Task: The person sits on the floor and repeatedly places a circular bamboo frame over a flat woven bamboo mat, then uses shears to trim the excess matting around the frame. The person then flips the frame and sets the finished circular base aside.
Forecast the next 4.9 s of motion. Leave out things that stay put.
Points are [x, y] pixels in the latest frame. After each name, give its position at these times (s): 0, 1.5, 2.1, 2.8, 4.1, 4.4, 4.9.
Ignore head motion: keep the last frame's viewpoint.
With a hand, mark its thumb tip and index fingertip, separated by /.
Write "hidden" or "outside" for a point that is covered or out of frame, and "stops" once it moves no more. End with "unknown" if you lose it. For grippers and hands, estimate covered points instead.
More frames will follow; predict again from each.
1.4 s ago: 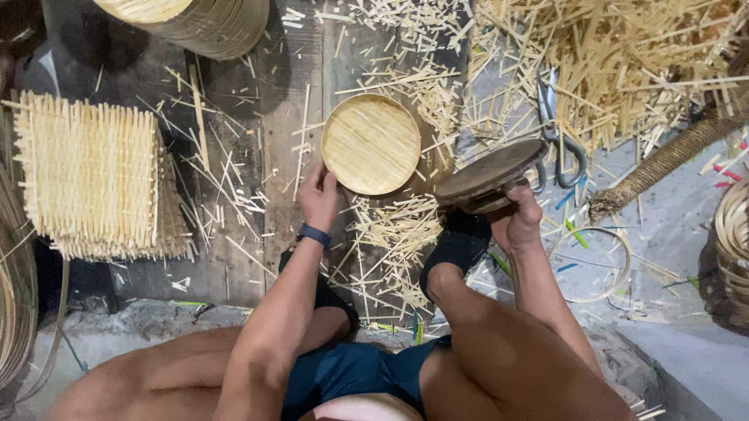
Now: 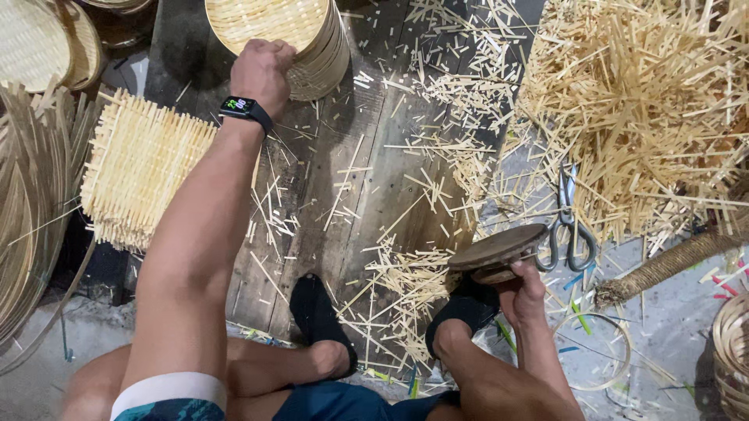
round woven bamboo base: [267, 12] [263, 44] stops
round wooden mold with knob: [499, 250] [430, 205] [427, 205] hidden hidden hidden hidden
small stack of woven bamboo mats: [146, 170] [245, 166] [254, 167] stops
woven bamboo mat: hidden hidden hidden [424, 208] [423, 208] [411, 198] [417, 195]
thin bamboo ring: [589, 351] [589, 351] [589, 351] [589, 351] [589, 351] [589, 351] [606, 353]
left hand: [276, 64]/[292, 52] [262, 203]/[261, 196] [203, 175]/[201, 181] [371, 204]/[363, 190] [407, 251]/[405, 254] [401, 247]/[401, 249] [407, 243]/[407, 242]
right hand: [517, 263]/[505, 245] [468, 233]/[459, 236] [474, 237]/[465, 235] [484, 224]/[470, 220] [466, 224]/[474, 217] [504, 253]/[518, 246] [559, 347]/[566, 347]

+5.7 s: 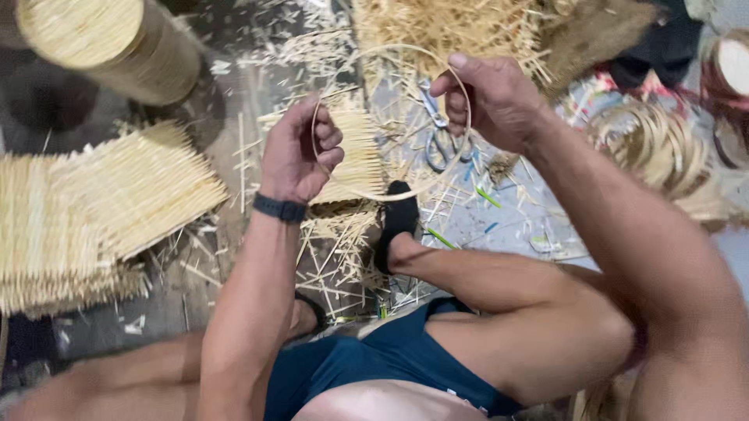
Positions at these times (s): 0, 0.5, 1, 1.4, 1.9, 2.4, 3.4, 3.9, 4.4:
woven bamboo mat: [339, 152] [339, 152] [339, 152] [339, 152] [339, 152] [339, 152] [337, 139] [330, 124] [323, 139]
thin bamboo ring: [391, 123] [351, 127] [323, 125] [330, 159] [328, 159] [330, 161] [337, 155] [331, 144] [329, 157]
left hand: [311, 96]/[319, 117] [278, 103]/[283, 128] [256, 109]/[265, 120] [289, 160]/[282, 155] [289, 170]/[282, 165] [291, 171]/[284, 168] [320, 125]/[318, 118] [315, 117]/[316, 109] [314, 121]/[316, 124]
right hand: [457, 53]/[441, 90] [430, 81]/[415, 115] [389, 109]/[383, 113] [371, 147]/[373, 140] [370, 152]/[371, 145] [370, 155]/[371, 146] [317, 211]/[313, 166] [318, 204]/[310, 167] [333, 116]/[333, 120]

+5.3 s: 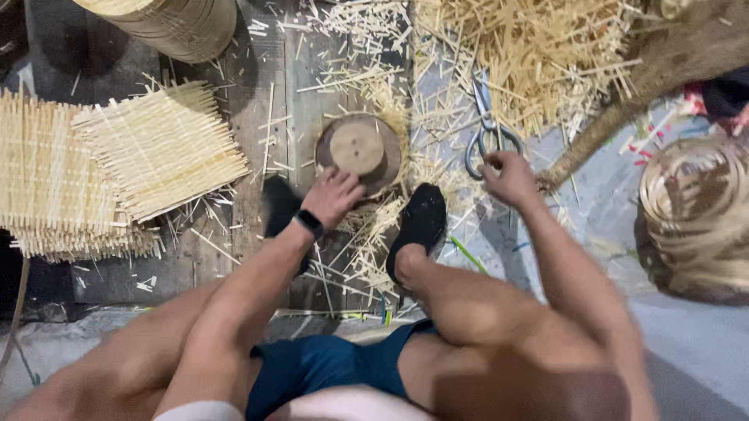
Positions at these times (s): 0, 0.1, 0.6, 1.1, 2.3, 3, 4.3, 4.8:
metal shears: [489, 129] [488, 125] [484, 160] [425, 157] [427, 146] [416, 142] stops
left hand: [352, 198]/[362, 188] [359, 200]/[358, 183] [381, 181]/[371, 129] [389, 181]/[354, 129] [389, 186]/[358, 132] [376, 206]/[381, 146] [381, 192]/[370, 140] [384, 188]/[360, 134]
right hand: [483, 168]/[492, 159] [477, 167]/[494, 151] [478, 186]/[482, 178] [442, 169]/[453, 154] [445, 156]/[456, 144] [436, 152]/[451, 140] stops

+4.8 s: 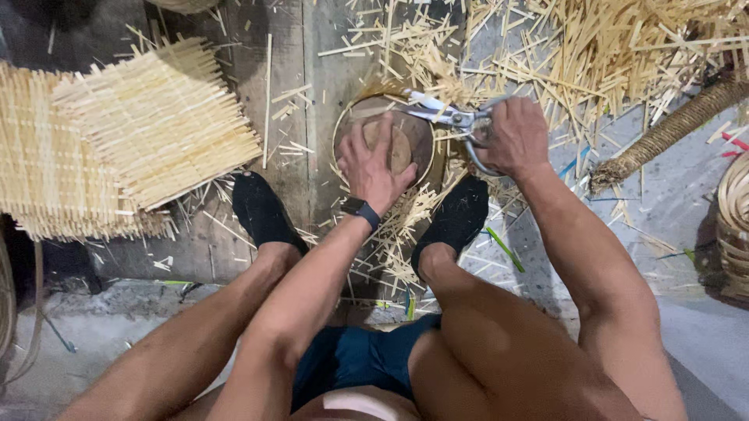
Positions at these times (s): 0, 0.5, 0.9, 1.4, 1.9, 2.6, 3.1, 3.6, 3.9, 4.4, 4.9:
round wooden mold with knob: [385, 144] [388, 143] [389, 150] [400, 158] [402, 159] [401, 164] [396, 145] [413, 145] [404, 159] [401, 143] [408, 138]
thin bamboo ring: [384, 143] [388, 143] [389, 150] [399, 155] [402, 156] [401, 164] [396, 144] [410, 140] [398, 156] [401, 142] [407, 137]
metal shears: [461, 119] [463, 118] [478, 121] [543, 103] stops
left hand: [414, 172]/[393, 110] [404, 185]/[415, 129] [390, 193]/[420, 142] [391, 108]/[383, 99] [403, 104]/[397, 103] [359, 151]/[351, 147] [381, 186]/[385, 185] [378, 184]/[370, 152] [384, 139]/[381, 120] [359, 159]/[346, 133] [369, 156]/[358, 132]
right hand: [478, 136]/[499, 119] [476, 136]/[499, 115] [498, 129]/[511, 124] [482, 140]/[488, 131] [442, 136]/[449, 138] [444, 167]/[450, 170] [431, 171]/[436, 175] [432, 168]/[449, 148] [391, 195]/[427, 140] [418, 181]/[451, 143] [427, 176]/[447, 166]

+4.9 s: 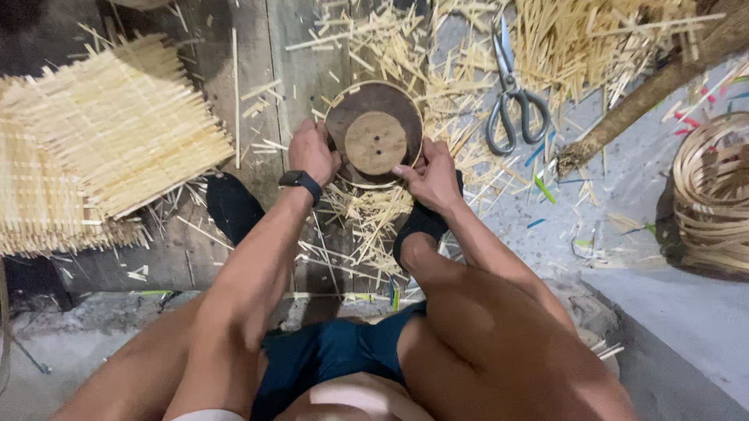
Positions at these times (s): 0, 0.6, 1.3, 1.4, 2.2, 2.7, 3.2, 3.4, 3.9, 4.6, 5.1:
round wooden mold with knob: [374, 136] [350, 145] [475, 126] [489, 142] [488, 147] [484, 142] [337, 128] [304, 120] [292, 136] stops
woven bamboo mat: hidden hidden [331, 125] [336, 125] outside outside outside outside outside hidden hidden
thin bamboo ring: [373, 134] [358, 140] [331, 125] [336, 125] outside outside outside outside outside hidden hidden
woven bamboo mat: hidden hidden hidden hidden hidden hidden [111, 135] [111, 135] [99, 130] [70, 123] [192, 100]
left hand: [338, 156]/[325, 133] [309, 145]/[325, 141] [280, 144]/[294, 139] [294, 154]/[293, 144] outside outside [337, 120]/[328, 107] [309, 124]/[304, 105] [149, 163]/[143, 135] [131, 155]/[129, 140] [233, 145]/[242, 123]
right hand: [396, 171]/[414, 160] [357, 173]/[385, 104] [469, 133]/[518, 112] [475, 145]/[531, 124] [481, 155]/[537, 133] [481, 158]/[535, 133] [452, 114]/[424, 104] [396, 128]/[390, 118] [411, 140]/[406, 140] [410, 143]/[406, 142] [432, 126]/[418, 129]

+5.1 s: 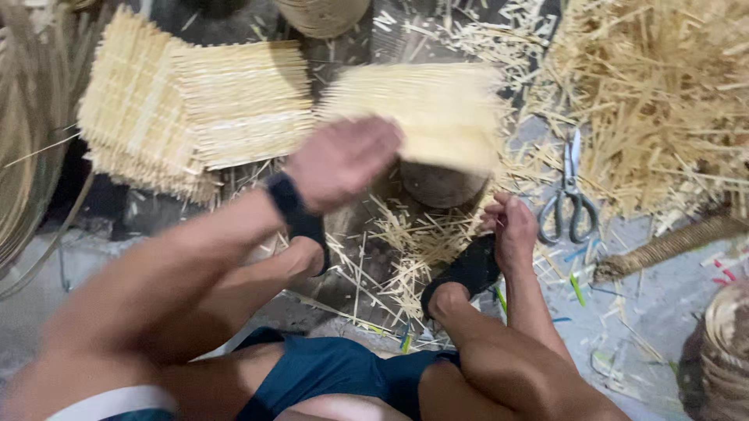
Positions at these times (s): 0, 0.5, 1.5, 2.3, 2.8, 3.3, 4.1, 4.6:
woven bamboo mat: [410, 115] [455, 160] [463, 169] [485, 172] stops
bundle of bamboo rings: [726, 349] [726, 349] [726, 349] outside outside outside outside outside
left hand: [371, 154]/[390, 141] [412, 165]/[393, 145] [407, 163]/[396, 158] [371, 139]/[348, 118] [347, 129]/[322, 107] [349, 121]/[333, 100] [341, 110]/[331, 94] [339, 102]/[330, 86]
right hand: [515, 201]/[500, 199] [502, 184]/[509, 179] [493, 202]/[501, 207] outside [734, 378]/[742, 394] [666, 391]/[677, 401] outside outside

